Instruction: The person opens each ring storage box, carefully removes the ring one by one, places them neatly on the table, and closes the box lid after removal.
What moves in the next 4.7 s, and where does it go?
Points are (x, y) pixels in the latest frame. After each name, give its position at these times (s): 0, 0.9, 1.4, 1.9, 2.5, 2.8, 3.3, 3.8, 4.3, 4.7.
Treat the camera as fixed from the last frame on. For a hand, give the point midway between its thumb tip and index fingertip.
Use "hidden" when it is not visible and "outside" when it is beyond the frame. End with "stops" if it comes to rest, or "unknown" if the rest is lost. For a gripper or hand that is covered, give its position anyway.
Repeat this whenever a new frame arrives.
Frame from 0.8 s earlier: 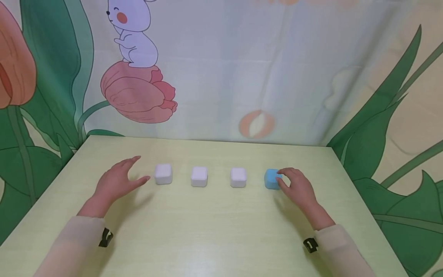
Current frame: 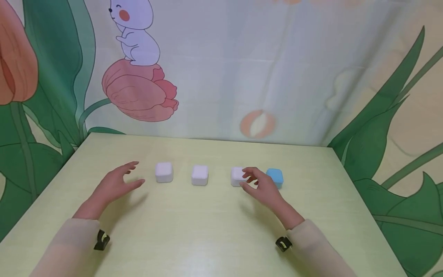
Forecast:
left hand: (146, 168) (149, 163) (157, 163) (160, 165) (164, 167) stops
right hand: (235, 173) (198, 158) (185, 156) (178, 158) (174, 161) (172, 163) (170, 164) stops

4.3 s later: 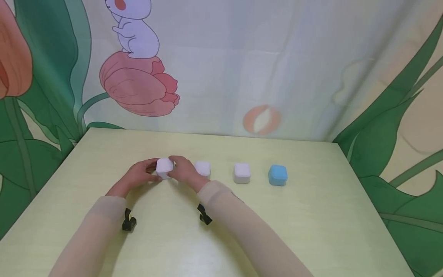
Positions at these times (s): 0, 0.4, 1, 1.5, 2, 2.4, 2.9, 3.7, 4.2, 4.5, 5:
right hand: (170, 162) (169, 162) (169, 161) (169, 160) (169, 160) (169, 159) (169, 158) (170, 154) stops

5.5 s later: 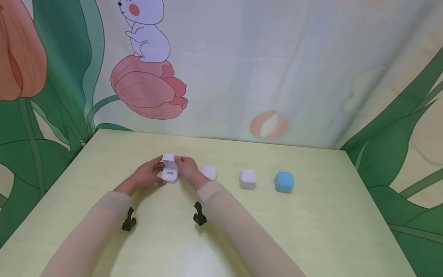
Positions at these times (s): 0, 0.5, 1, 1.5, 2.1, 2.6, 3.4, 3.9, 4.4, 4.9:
right hand: (178, 155) (177, 156) (178, 156) (178, 152) (177, 161) (178, 166) (174, 170) stops

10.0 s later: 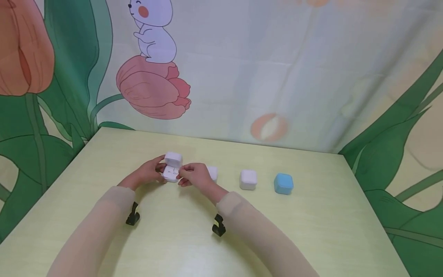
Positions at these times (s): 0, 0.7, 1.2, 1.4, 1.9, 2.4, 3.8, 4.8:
silver ring: (176, 172) (174, 178) (168, 185) (167, 188) (165, 195) (164, 197) (161, 200) (160, 200)
right hand: (179, 168) (177, 176) (172, 182) (171, 185) (170, 191) stops

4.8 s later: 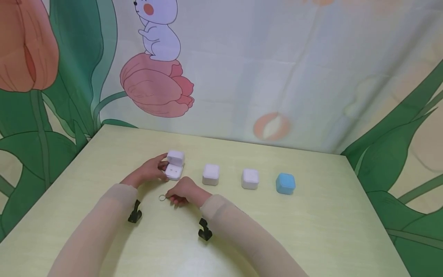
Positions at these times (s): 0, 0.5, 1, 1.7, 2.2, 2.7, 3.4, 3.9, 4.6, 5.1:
right hand: (169, 191) (176, 176) (182, 161) (177, 156) (179, 151) (179, 154) (178, 159) stops

